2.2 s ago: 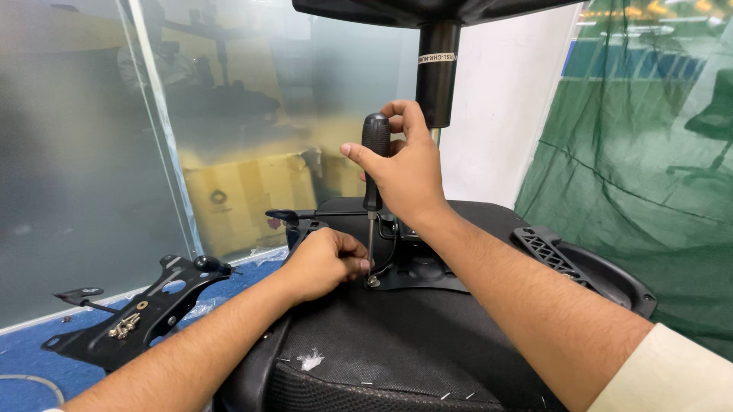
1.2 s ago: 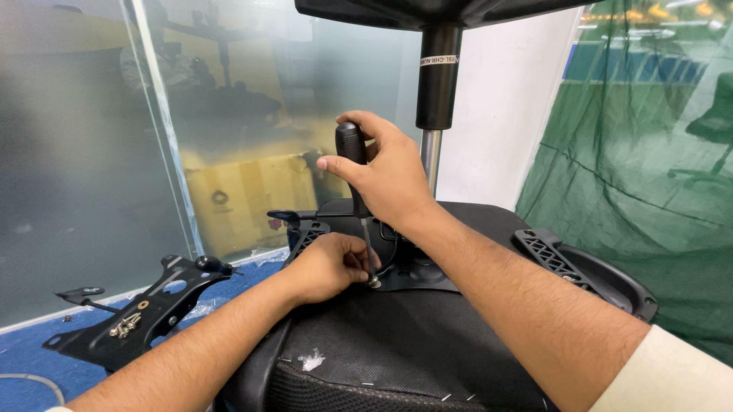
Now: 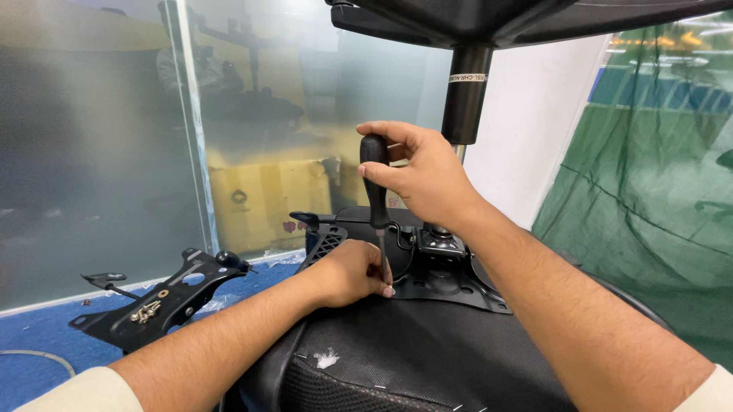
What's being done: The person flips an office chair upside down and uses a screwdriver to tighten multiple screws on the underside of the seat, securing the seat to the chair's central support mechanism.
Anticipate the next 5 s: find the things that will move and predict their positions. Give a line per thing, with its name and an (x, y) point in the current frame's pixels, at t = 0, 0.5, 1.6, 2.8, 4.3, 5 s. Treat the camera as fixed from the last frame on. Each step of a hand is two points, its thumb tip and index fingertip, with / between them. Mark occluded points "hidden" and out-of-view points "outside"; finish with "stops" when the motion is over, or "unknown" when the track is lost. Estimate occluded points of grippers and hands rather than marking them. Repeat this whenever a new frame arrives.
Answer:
black-handled screwdriver: (379, 212) (384, 211) (388, 208) (463, 306) (461, 310) (460, 311)
left hand: (389, 294)/(384, 284) (387, 294)/(386, 284) (385, 291)/(388, 282) (392, 282)/(386, 281) stops
right hand: (364, 169)/(359, 133) (360, 170)/(365, 140) (372, 163)/(373, 120) (410, 273)/(399, 267) (407, 277)/(396, 272) (406, 277)/(397, 272)

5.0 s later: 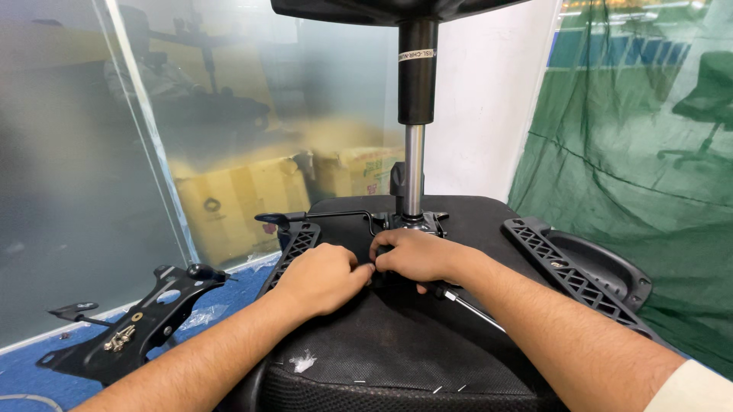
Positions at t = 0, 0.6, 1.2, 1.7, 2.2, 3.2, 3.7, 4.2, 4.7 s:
black-handled screwdriver: (439, 291) (438, 292) (438, 293) (439, 292) (401, 196) (354, 200) (355, 198) (357, 197) (361, 198)
left hand: (366, 269)/(350, 280) (369, 273)/(350, 284) (371, 279)/(352, 283) (372, 274)/(355, 282) (342, 278)/(355, 274) (363, 284)/(363, 276) (370, 284)/(362, 274) (377, 285)/(365, 277) (368, 289)/(362, 281)
right hand: (380, 266)/(373, 262) (381, 268)/(372, 263) (380, 269)/(372, 263) (381, 268)/(373, 252) (391, 124)/(383, 107) (330, 157)/(335, 122) (326, 150)/(330, 117) (334, 150)/(334, 123) (340, 145)/(341, 121)

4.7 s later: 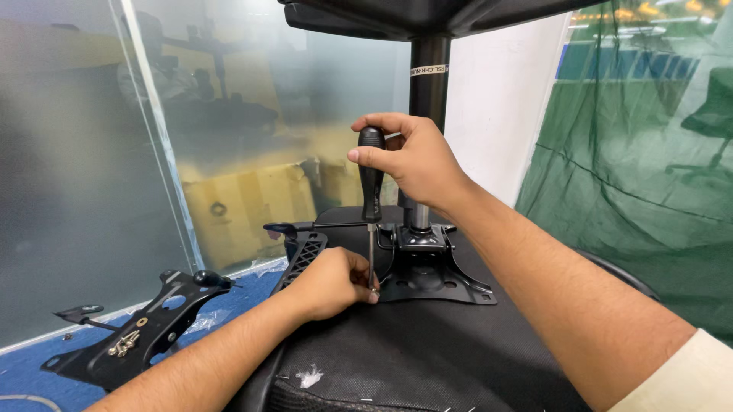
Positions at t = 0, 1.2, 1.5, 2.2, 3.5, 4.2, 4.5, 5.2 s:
black-handled screwdriver: (371, 208) (455, 266) (455, 299) (455, 306) (455, 310) (454, 310) (456, 310) (431, 309)
silver screw: (373, 293) hidden hidden hidden hidden hidden hidden (341, 246)
left hand: (375, 300)/(369, 292) (381, 291)/(362, 292) (381, 283)/(359, 298) (378, 288)/(356, 299) (379, 290)/(363, 297) (380, 272)/(363, 285) (371, 247)/(358, 265) (341, 251)/(343, 254)
right hand: (352, 156)/(353, 131) (390, 230)/(384, 232) (389, 272)/(383, 282) (389, 292)/(381, 286) (388, 290)/(380, 287) (387, 290)/(385, 287) (384, 290)/(382, 288) (358, 292)/(360, 283)

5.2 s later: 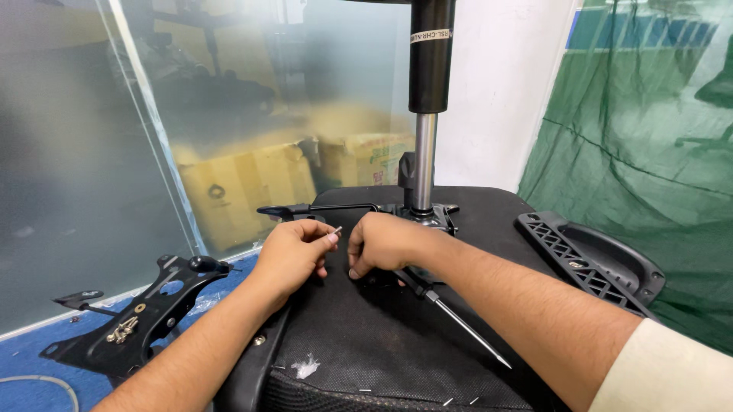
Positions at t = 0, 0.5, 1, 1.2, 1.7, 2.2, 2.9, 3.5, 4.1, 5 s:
black-handled screwdriver: (431, 294) (418, 292) (418, 292) (413, 294) (410, 296) (401, 302) (434, 245) (479, 136) (483, 157) (478, 151)
silver screw: (336, 231) (346, 241) (345, 245) (338, 240) (214, 293) (126, 331) hidden hidden hidden hidden
small metal washer: (353, 275) (356, 240) (346, 239) (341, 240) hidden hidden hidden hidden hidden hidden
left hand: (336, 236)/(338, 239) (346, 252)/(347, 247) (350, 252)/(342, 234) (345, 247)/(341, 236) (205, 294)/(195, 295) (125, 344)/(118, 336) (220, 230)/(213, 219) (362, 160)/(363, 149) (464, 188)/(471, 185) (477, 167)/(466, 174)
right hand: (354, 279)/(356, 269) (359, 232)/(357, 237) (349, 234)/(349, 238) (343, 241)/(342, 240) (360, 243)/(344, 236) (353, 254)/(338, 240) (385, 198)/(379, 199) (487, 91)/(492, 80) (477, 121)/(501, 103) (472, 115)/(494, 98)

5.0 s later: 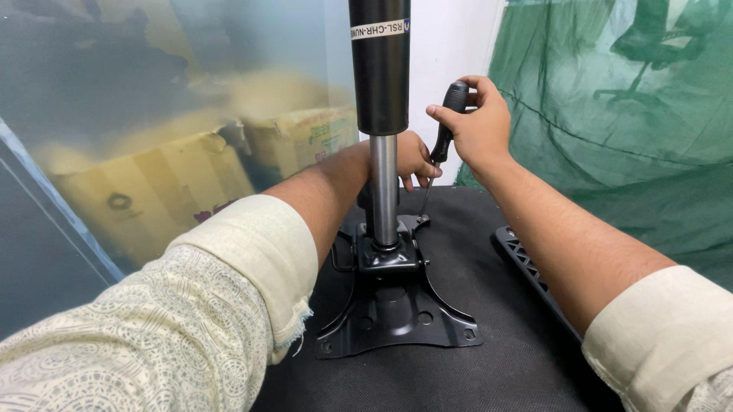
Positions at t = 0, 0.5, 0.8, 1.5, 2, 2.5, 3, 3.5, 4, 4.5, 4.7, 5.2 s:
black-handled screwdriver: (440, 152) (436, 154) (434, 155) (427, 157) (429, 155) (428, 155) (422, 154) (432, 158) stops
right hand: (431, 109)/(456, 86) (427, 114)/(452, 89) (424, 115)/(447, 89) (418, 121)/(426, 90) (419, 118)/(423, 94) (417, 112)/(426, 98) (414, 111)/(409, 99) (433, 112)/(428, 97) (431, 112)/(425, 95) (429, 109)/(422, 91) (432, 107)/(427, 98) (433, 112)/(433, 97)

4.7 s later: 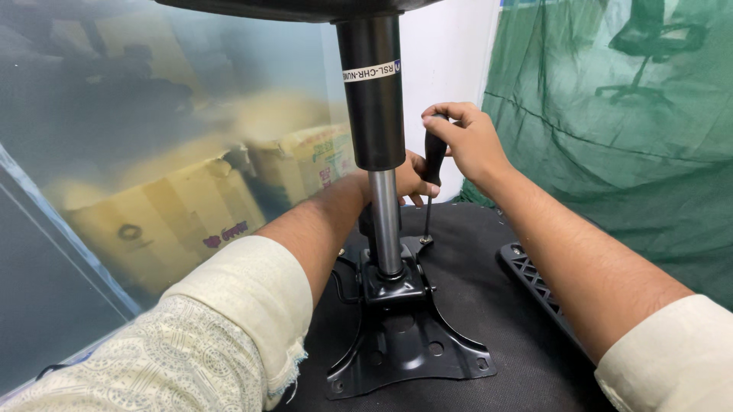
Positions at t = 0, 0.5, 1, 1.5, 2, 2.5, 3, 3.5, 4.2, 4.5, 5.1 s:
left hand: (443, 193)/(436, 187) (444, 192)/(438, 187) (437, 193)/(436, 182) (447, 186)/(442, 181) (444, 189)/(439, 178) (443, 185)/(440, 179) (440, 185)/(437, 176) (443, 189)/(434, 172) stops
right hand: (430, 127)/(426, 118) (432, 132)/(431, 117) (437, 127)/(433, 114) (419, 125)/(413, 114) (433, 116)/(424, 112) (438, 116)/(428, 106) (438, 118)/(430, 106) (429, 123)/(430, 103) (436, 119)/(425, 102) (438, 114)/(427, 99) (430, 122)/(425, 101)

